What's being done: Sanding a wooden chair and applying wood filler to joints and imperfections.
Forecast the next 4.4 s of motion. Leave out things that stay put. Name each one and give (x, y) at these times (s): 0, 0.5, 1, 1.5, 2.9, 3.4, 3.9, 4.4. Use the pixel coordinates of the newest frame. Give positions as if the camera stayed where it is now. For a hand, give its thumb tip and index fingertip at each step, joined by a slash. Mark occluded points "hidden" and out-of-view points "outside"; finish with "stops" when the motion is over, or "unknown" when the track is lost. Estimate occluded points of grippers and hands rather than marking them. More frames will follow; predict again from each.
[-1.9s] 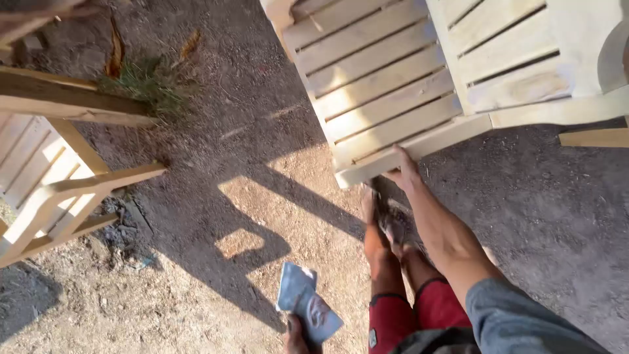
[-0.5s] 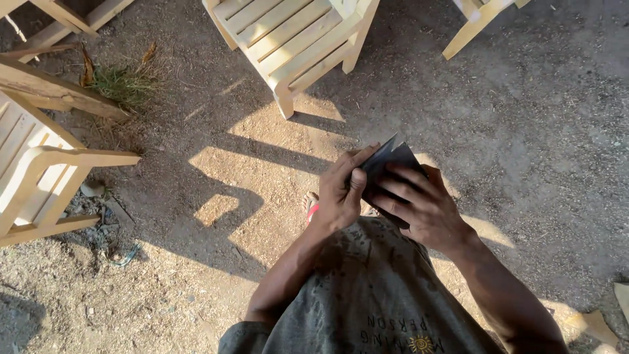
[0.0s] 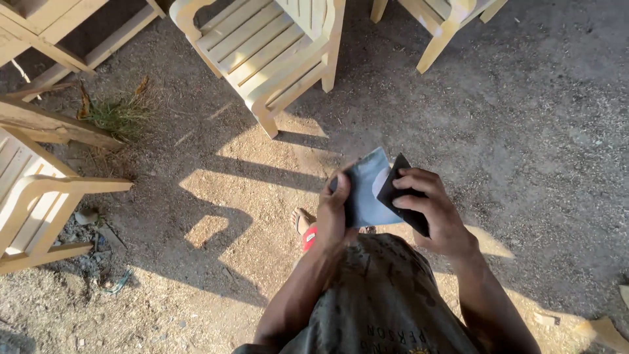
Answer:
metal scraper with a blob of filler: (368, 192) (400, 194) (396, 194) (308, 167) (78, 79) outside outside outside
dark metal spreading scraper: (403, 194) (439, 201) (437, 185) (383, 188) (112, 78) outside outside outside
left hand: (343, 170)/(355, 166) (381, 190)/(392, 172) (384, 190)/(394, 170) (278, 177)/(289, 152) (54, 85)/(82, 73) outside outside outside
right hand: (405, 206)/(390, 201) (438, 223)/(410, 215) (443, 199)/(414, 192) (399, 207)/(362, 197) (121, 95)/(88, 94) outside outside outside

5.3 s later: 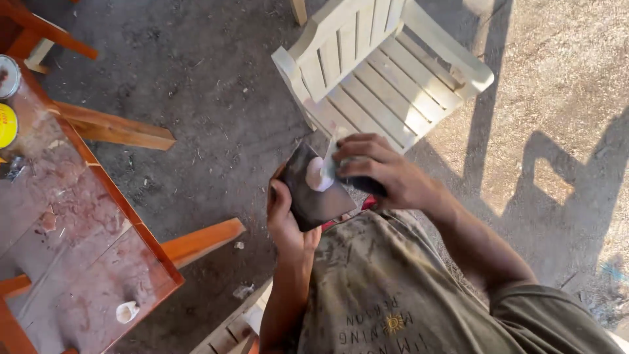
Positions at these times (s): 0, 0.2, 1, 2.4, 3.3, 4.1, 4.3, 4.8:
metal scraper with a blob of filler: (313, 189) (297, 191) (334, 39) outside (314, 26) outside outside outside
dark metal spreading scraper: (352, 165) (358, 159) (380, 17) (253, 18) (350, 37) (395, 28) outside outside
left hand: (274, 183)/(289, 163) (258, 188)/(268, 168) (314, 34)/(328, 20) outside outside/(323, 8) outside outside outside
right hand: (358, 201)/(334, 174) (346, 201)/(333, 182) (381, 41)/(352, 29) (248, 42)/(237, 14) (344, 60)/(330, 33) (391, 44)/(398, 18) (389, 7)/outside (393, 3)/outside

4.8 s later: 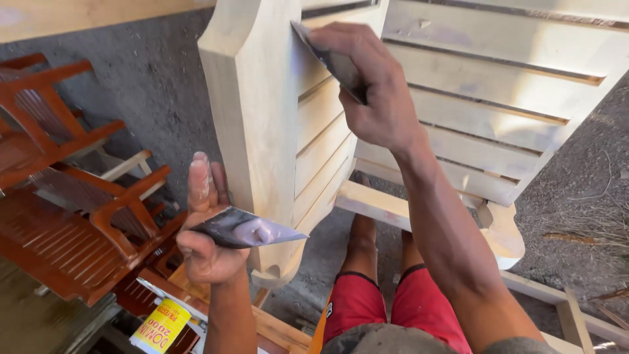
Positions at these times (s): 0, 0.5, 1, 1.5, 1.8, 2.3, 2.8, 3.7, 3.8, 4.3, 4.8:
metal scraper with a blob of filler: (246, 230) (232, 230) (220, 234) (221, 233) (219, 230) (216, 227) (206, 229) (204, 233) (222, 221) (218, 230) (214, 215)
dark metal spreading scraper: (329, 61) (315, 102) (320, 106) (306, 151) (332, 146) (317, 192) (319, 186) (323, 164) (325, 161) (345, 148) (329, 199)
left hand: (179, 236)/(203, 166) (162, 236)/(189, 167) (153, 230)/(179, 180) (154, 235)/(191, 198) (154, 232)/(186, 221) (148, 228)/(174, 162) (144, 228)/(167, 169) (145, 226)/(165, 174) (159, 217)/(185, 155) (151, 229)/(178, 166) (150, 222)/(175, 152)
right hand: (330, 83)/(312, 44) (310, 115)/(299, 96) (336, 118)/(295, 96) (306, 165)/(291, 141) (334, 152)/(310, 121) (329, 212)/(303, 189) (323, 198)/(305, 180) (343, 159)/(305, 192) (349, 156)/(312, 187) (377, 154)/(331, 173) (338, 201)/(310, 231)

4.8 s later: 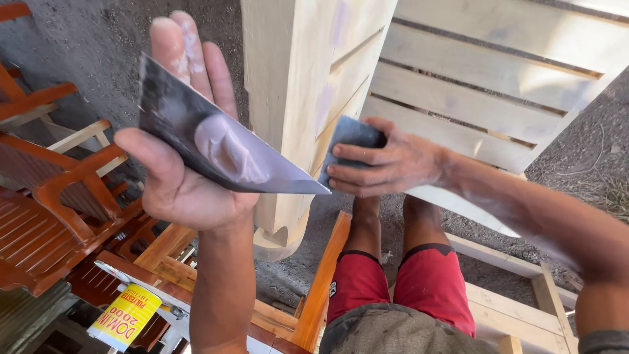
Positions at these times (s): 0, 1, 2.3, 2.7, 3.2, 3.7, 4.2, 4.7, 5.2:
metal scraper with a blob of filler: (221, 141) (218, 132) (206, 104) (216, 121) (233, 125) (195, 92) (442, 212) (512, 191) hidden
dark metal spreading scraper: (352, 149) (352, 144) (329, 174) (332, 184) (317, 218) (337, 211) (482, 245) (548, 204) (588, 149)
left hand: (126, 136)/(163, 40) (123, 137)/(157, 37) (122, 132)/(145, 22) (132, 148)/(169, 91) (147, 122)/(171, 83) (106, 161)/(105, 26) (417, 190)/(430, 179) (513, 160)/(507, 154) (291, 171)/(337, 149)
right hand: (359, 155)/(330, 185) (360, 147)/(331, 177) (324, 192)/(317, 176) (338, 196)/(322, 181) (315, 229)/(309, 218) (352, 226)/(331, 209) (471, 255)/(481, 258) (529, 246)/(521, 224) (576, 181)/(599, 135)

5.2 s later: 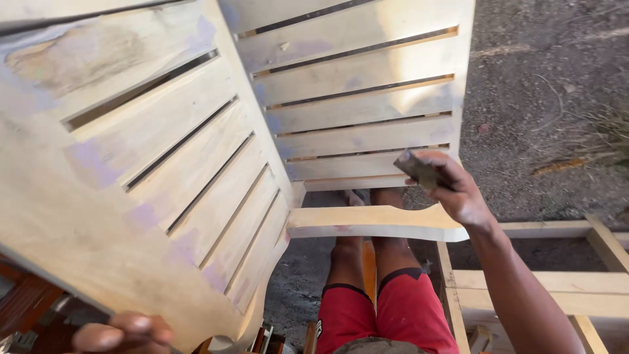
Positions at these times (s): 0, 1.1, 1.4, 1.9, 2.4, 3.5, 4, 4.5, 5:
pale wooden slatted armchair: (260, 113) (260, 113) (260, 113) (281, 202) (290, 174) (295, 85) stops
metal scraper with a blob of filler: hidden hidden outside outside outside (467, 323) (468, 325) (465, 301) (452, 238)
dark metal spreading scraper: (423, 171) (485, 166) (473, 233) (423, 314) (411, 322) (485, 351) (499, 345) (522, 285) (487, 195)
left hand: outside/(101, 349) outside outside outside outside (475, 318)/(468, 304) (491, 309)/(477, 298) (494, 286)/(474, 271) (485, 223)/(474, 197)
right hand: (433, 197)/(417, 162) (487, 195)/(497, 151) (472, 255)/(480, 215) (422, 333)/(435, 300) (405, 335)/(409, 317) outside outside (521, 298)/(523, 285) (488, 214)/(483, 193)

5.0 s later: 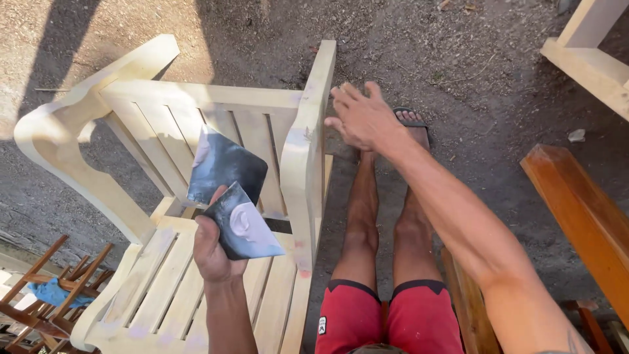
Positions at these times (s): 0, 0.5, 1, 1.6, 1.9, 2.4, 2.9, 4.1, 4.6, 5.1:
metal scraper with a blob of filler: (243, 226) (252, 209) (257, 208) (266, 210) (268, 218) (272, 220) (303, 226) (296, 236) (288, 232) (285, 222)
dark metal spreading scraper: (226, 169) (240, 153) (247, 154) (256, 156) (257, 165) (264, 166) (299, 167) (320, 172) (330, 170) (334, 181)
left hand: (200, 216)/(222, 184) (211, 200)/(234, 174) (217, 200)/(239, 180) (226, 200)/(249, 186) (227, 207)/(251, 192) (233, 210)/(255, 195) (267, 210)/(292, 188) (269, 214)/(286, 192) (265, 210)/(281, 190) (261, 205)/(279, 190)
right hand: (323, 124)/(324, 102) (312, 134)/(310, 128) (309, 127)/(316, 128) (321, 133)/(305, 120) (310, 139)/(311, 137) (308, 135)/(311, 135) (359, 163)/(328, 131) (331, 192)/(317, 168) (341, 183)/(321, 161) (338, 191)/(323, 174)

